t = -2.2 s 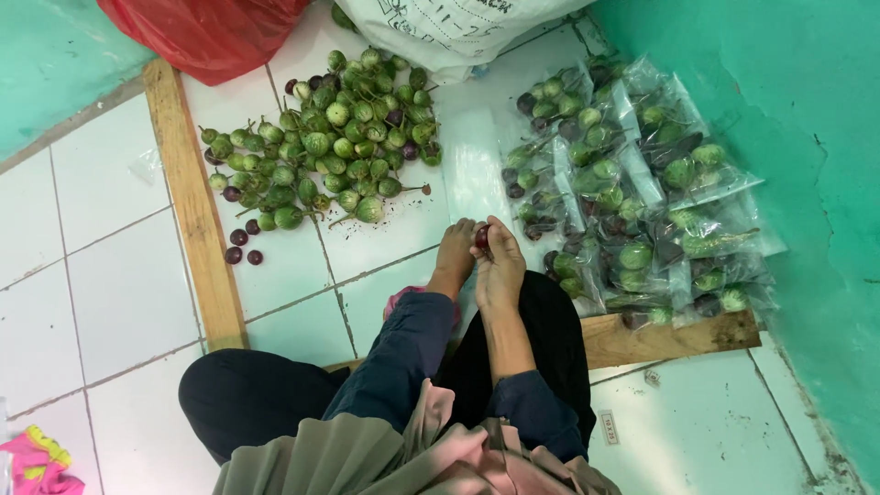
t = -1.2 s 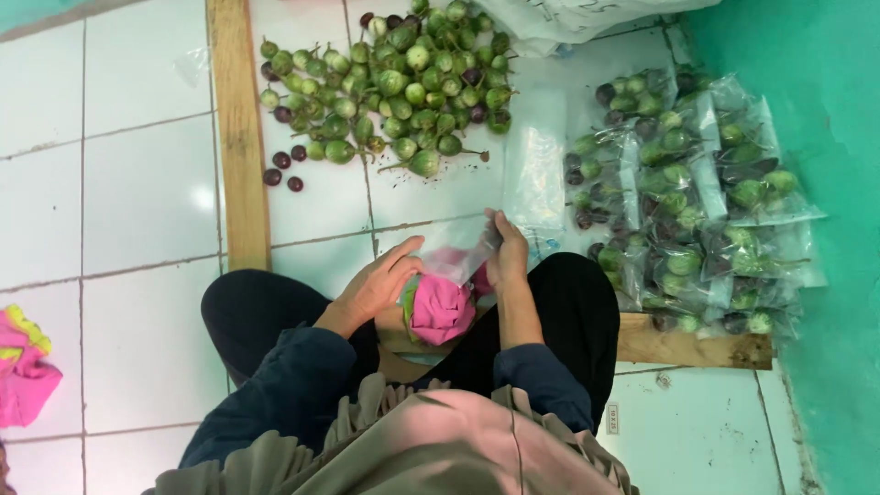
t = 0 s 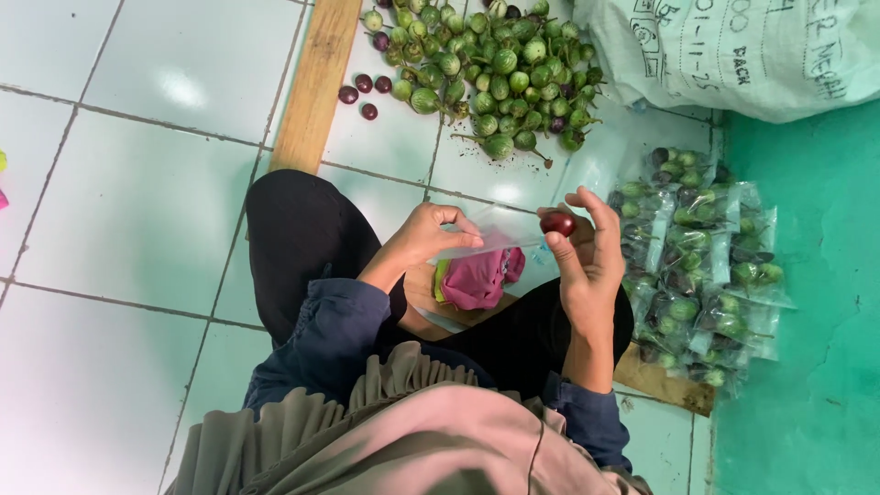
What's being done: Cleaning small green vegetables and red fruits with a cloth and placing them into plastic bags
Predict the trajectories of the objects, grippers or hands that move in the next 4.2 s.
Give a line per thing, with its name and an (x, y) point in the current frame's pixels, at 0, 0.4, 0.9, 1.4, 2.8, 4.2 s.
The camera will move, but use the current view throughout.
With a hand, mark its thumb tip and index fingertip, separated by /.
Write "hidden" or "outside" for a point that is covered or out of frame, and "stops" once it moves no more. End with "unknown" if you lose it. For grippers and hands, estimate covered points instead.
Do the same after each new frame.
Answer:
dark red round fruit: (557, 223) (512, 231) (496, 224) (461, 229) (397, 132) (397, 132)
clear plastic bag: (495, 231) (469, 234) (464, 247) (453, 252) (408, 165) (408, 165)
left hand: (482, 246)/(479, 237) (473, 244)/(468, 236) (473, 239)/(466, 236) (477, 233)/(481, 222) (527, 117)/(527, 101) (462, 251)/(465, 246)
right hand: (551, 235)/(581, 194) (501, 242)/(503, 211) (490, 234)/(492, 205) (477, 224)/(469, 212) (473, 267)/(481, 261) (462, 253)/(466, 236)

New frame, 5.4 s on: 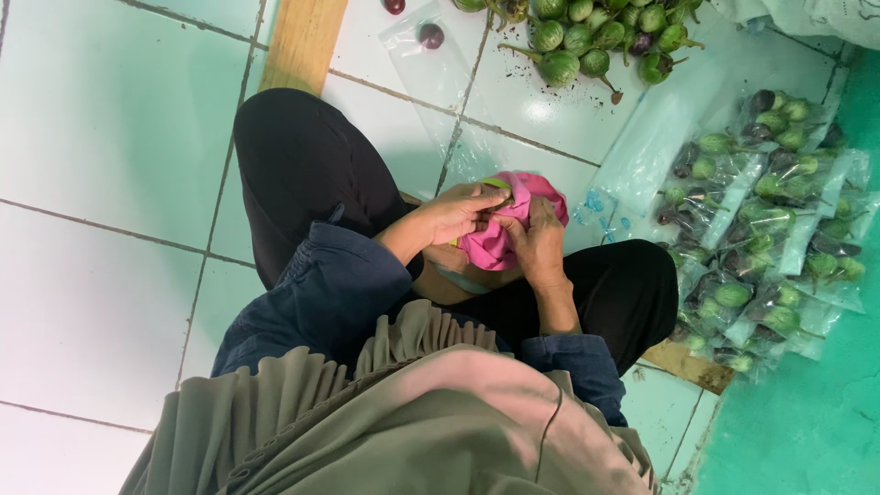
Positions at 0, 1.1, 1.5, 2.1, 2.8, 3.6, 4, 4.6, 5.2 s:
dark red round fruit: (430, 36) (430, 36) (430, 36) (430, 36) (430, 36) (430, 36) (430, 36) (430, 36) (443, 62)
clear plastic bag: (440, 89) (440, 89) (440, 89) (440, 89) (440, 89) (440, 89) (440, 89) (444, 90) (451, 105)
pink cloth with yellow trim: (506, 223) (506, 224) (513, 226) (516, 217) (519, 235) (514, 241) (515, 248) (519, 247) (515, 241)
small green eggplant: (492, 197) (502, 186) (506, 190) (503, 189) (491, 213) (507, 186) (526, 185) (532, 183) (498, 189)
left hand: (508, 194)/(504, 195) (510, 198)/(509, 172) (510, 200)/(502, 157) (509, 210)/(508, 155) (503, 227)/(507, 161) (503, 178)/(496, 161) (479, 181)/(470, 173) (478, 169)/(469, 171) (495, 174)/(488, 175)
right hand: (492, 218)/(518, 206) (508, 202)/(519, 210) (527, 198)/(529, 191) (511, 204)/(513, 201) (499, 206)/(513, 200) (504, 204)/(503, 209) (522, 201)/(517, 207) (528, 204)/(523, 208) (509, 197)/(515, 207)

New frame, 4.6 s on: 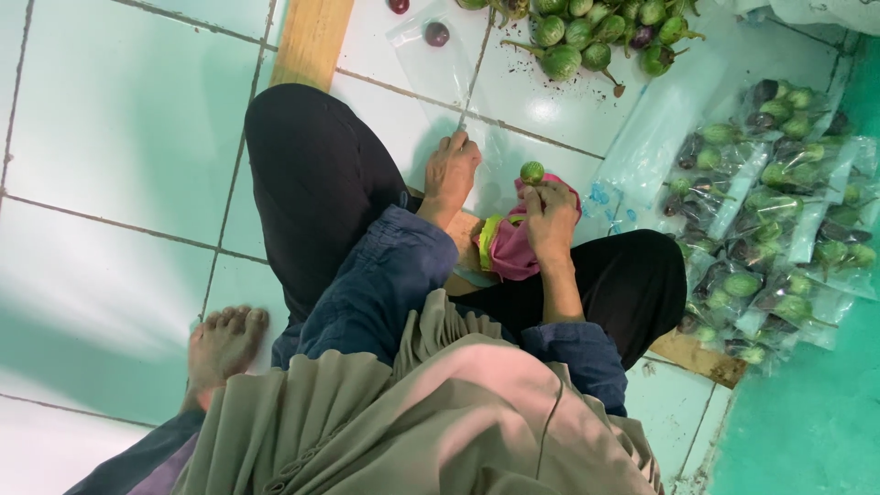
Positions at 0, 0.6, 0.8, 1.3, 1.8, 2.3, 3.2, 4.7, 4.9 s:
dark red round fruit: (436, 34) (441, 53) (447, 69) (443, 80) stops
clear plastic bag: (443, 83) (449, 94) (456, 108) (467, 111) (500, 61) (494, 94) stops
pink cloth with yellow trim: (520, 235) (515, 227) (514, 226) (520, 226) (520, 224) (514, 227) (524, 201) (497, 208) (498, 205)
small green eggplant: (532, 173) (498, 178) (506, 175) (489, 150) (471, 123) (453, 96) stops
left hand: (478, 159)/(469, 161) (494, 160)/(487, 161) (502, 163)/(501, 165) (470, 98)/(473, 95) (535, 29)/(528, 46) (577, 55)/(569, 66) (480, 161)/(470, 165) (495, 172)/(499, 175) (481, 161)/(487, 164)
right hand: (527, 190)/(523, 195) (508, 181)/(514, 192) (510, 176)/(518, 184) (512, 156)/(507, 137) (518, 213)/(535, 189) (532, 213)/(546, 214) (535, 182)/(546, 179) (506, 176)/(512, 169) (490, 178)/(511, 146)

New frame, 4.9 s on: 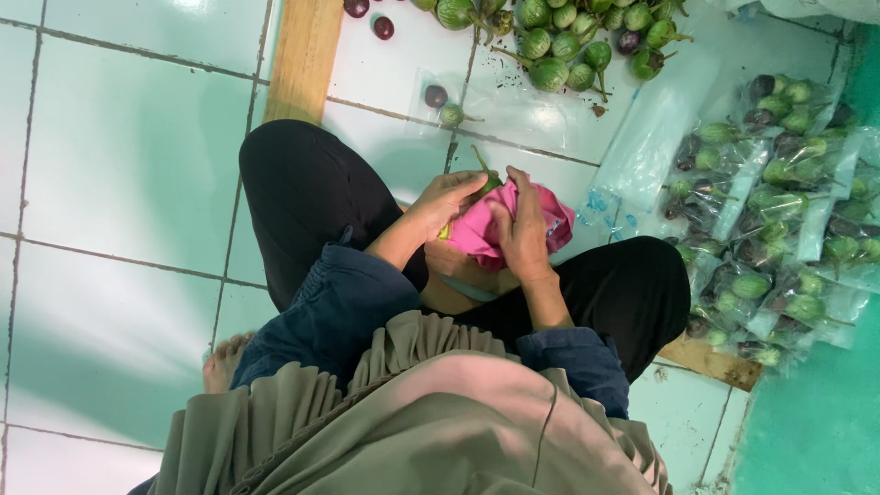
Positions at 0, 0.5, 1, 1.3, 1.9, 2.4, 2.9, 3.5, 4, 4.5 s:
dark red round fruit: (436, 96) (436, 96) (436, 96) (436, 96) (436, 96) (436, 96) (436, 96) (512, 159) (518, 169) (524, 178)
clear plastic bag: (491, 110) (491, 110) (491, 110) (491, 110) (491, 110) (491, 110) (482, 119) (520, 144) (515, 150) (490, 177)
pink cloth with yellow trim: (500, 224) (505, 225) (509, 230) (508, 227) (534, 215) (548, 228) stops
small green eggplant: (490, 182) (497, 185) (489, 210) (487, 210) (496, 190) (614, 144) (558, 143) hidden hidden (518, 156)
left hand: (481, 181)/(487, 183) (495, 193)/(500, 183) (503, 224)/(504, 208) (501, 220)/(501, 206) (508, 199)/(514, 180) (539, 119)/(550, 102) (556, 123)/(551, 123) (528, 112)/(540, 116) (509, 91)/(522, 84) (489, 142)/(486, 150)
right hand: (490, 199)/(509, 167) (514, 191)/(509, 185) (508, 189)/(508, 201) (524, 181)/(517, 194) (532, 182)/(523, 187) (640, 169)/(642, 158) (584, 153)/(585, 143) (616, 171)/(617, 152) (552, 162)/(494, 172) (535, 167)/(544, 150)

